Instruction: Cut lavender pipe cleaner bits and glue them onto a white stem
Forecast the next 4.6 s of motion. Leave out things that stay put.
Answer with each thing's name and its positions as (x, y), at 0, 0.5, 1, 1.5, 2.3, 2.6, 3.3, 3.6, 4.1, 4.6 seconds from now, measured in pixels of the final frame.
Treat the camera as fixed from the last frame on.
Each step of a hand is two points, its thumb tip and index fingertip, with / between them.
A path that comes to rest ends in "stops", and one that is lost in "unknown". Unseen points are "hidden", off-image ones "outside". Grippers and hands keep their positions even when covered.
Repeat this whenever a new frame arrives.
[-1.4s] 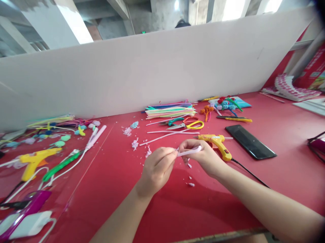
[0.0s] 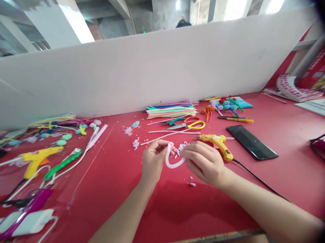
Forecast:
pale lavender-white pipe cleaner stem: (172, 166) (173, 164) (174, 163) (174, 165) (171, 158) (176, 156) (179, 135) (187, 132) (201, 140) (186, 145)
left hand: (172, 146)/(171, 146) (175, 149)/(174, 149) (176, 151)/(174, 149) (177, 152)/(176, 149) (177, 150)/(174, 148) (179, 155)/(176, 151) (172, 155)/(171, 151) (173, 155)/(174, 153) (178, 155)/(180, 151) (172, 153)/(173, 153)
right hand: (187, 160)/(178, 158) (184, 159)/(174, 157) (185, 158)/(176, 156) (184, 159)/(175, 154) (184, 157)/(177, 157) (186, 151)/(174, 147) (192, 139)/(184, 132) (181, 153)/(175, 150) (184, 152)/(182, 155) (184, 151)/(185, 157)

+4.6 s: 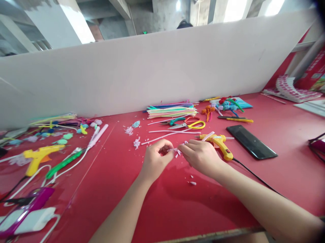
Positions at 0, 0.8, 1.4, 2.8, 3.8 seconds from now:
pale lavender-white pipe cleaner stem: (187, 144) (182, 161) (185, 165) (177, 175) (182, 184)
left hand: (173, 151)/(174, 152) (177, 147)/(179, 146) (174, 146)/(175, 148) (173, 145)/(170, 151) (170, 142)/(172, 149)
right hand: (185, 150)/(185, 156) (176, 153)/(178, 157) (176, 154)/(176, 159) (174, 154)/(176, 164) (170, 169)/(177, 184)

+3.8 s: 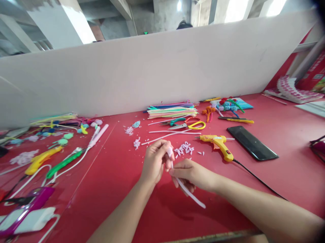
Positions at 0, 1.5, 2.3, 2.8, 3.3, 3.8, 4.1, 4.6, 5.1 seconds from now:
pale lavender-white pipe cleaner stem: (182, 185) (170, 182) (173, 188) (161, 186) (161, 182) (171, 176) (174, 179) (175, 180) (176, 183)
left hand: (170, 143)/(172, 150) (172, 146)/(173, 147) (177, 149)/(179, 154) (179, 151)/(179, 155) (177, 150)/(177, 154) (180, 148)/(179, 149) (187, 150)/(186, 154) (183, 154)/(186, 160) (184, 159)/(185, 163)
right hand: (170, 170)/(177, 185) (178, 151)/(182, 157) (180, 149)/(181, 150) (178, 149)/(182, 150) (178, 148)/(180, 151) (190, 139)/(190, 136) (186, 147)/(189, 152) (186, 154)/(185, 156) (186, 158)/(184, 161)

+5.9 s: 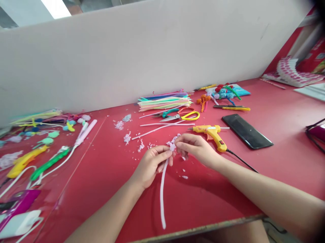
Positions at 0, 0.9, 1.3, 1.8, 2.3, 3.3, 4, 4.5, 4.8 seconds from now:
pale lavender-white pipe cleaner stem: (162, 186) (153, 182) (160, 178) (157, 178) (164, 181) (152, 169) stops
yellow hot glue gun: (212, 133) (212, 133) (213, 135) (197, 121) (198, 125) (199, 140) stops
left hand: (172, 152)/(174, 157) (171, 150)/(172, 152) (170, 151)/(169, 152) (172, 149)/(172, 149) (185, 176)/(186, 184) (162, 144)/(164, 151) stops
right hand: (177, 145)/(175, 148) (199, 126)/(202, 129) (217, 142)/(214, 134) (196, 131)/(196, 128) (195, 137)/(194, 136) (192, 143)/(198, 155) (191, 143)/(200, 156) stops

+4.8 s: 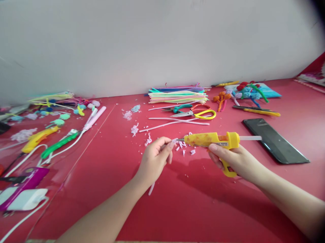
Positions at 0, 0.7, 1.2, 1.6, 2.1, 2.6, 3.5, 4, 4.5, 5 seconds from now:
pale lavender-white pipe cleaner stem: (158, 169) (158, 169) (154, 161) (153, 168) (152, 185) (167, 193) (178, 196) (174, 193) (169, 190) (168, 187)
yellow hot glue gun: (219, 144) (217, 144) (188, 162) (192, 167) stops
left hand: (174, 143)/(175, 150) (173, 142)/(173, 148) (166, 139)/(168, 143) (170, 142)/(174, 147) (175, 150)/(176, 155) (186, 159)/(186, 160) (192, 161)/(194, 163) (191, 161)/(193, 164) (191, 162)/(193, 167) (191, 165)/(190, 167)
right hand: (208, 146)/(219, 163) (206, 150)/(206, 153) (192, 171)/(204, 177) (200, 149)/(202, 152) (215, 146)/(212, 148) (202, 148)/(199, 149) (196, 155)/(195, 156) (195, 153)/(194, 151) (196, 157)/(199, 160) (197, 161)/(199, 162)

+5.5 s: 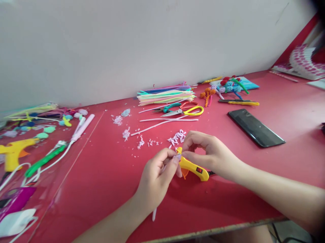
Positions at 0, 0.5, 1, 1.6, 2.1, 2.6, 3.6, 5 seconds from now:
pale lavender-white pipe cleaner stem: (160, 184) (160, 185) (135, 165) (137, 165) (136, 166) (147, 178) (168, 169) (165, 175)
yellow hot glue gun: (186, 163) (186, 163) (178, 163) (177, 152) (194, 111) (191, 123) (192, 135) (191, 138)
left hand: (178, 159)/(179, 165) (179, 160)/(181, 166) (144, 136)/(147, 139) (146, 136)/(146, 141) (149, 138)/(150, 139) (170, 145)/(172, 149) (181, 160)/(182, 163) (180, 160)/(180, 166)
right hand: (186, 155)/(187, 156) (186, 156)/(188, 158) (184, 160)/(193, 160) (185, 156)/(195, 156) (198, 114)/(196, 121) (190, 132)/(191, 139) (186, 156)/(184, 150) (186, 159)/(184, 151)

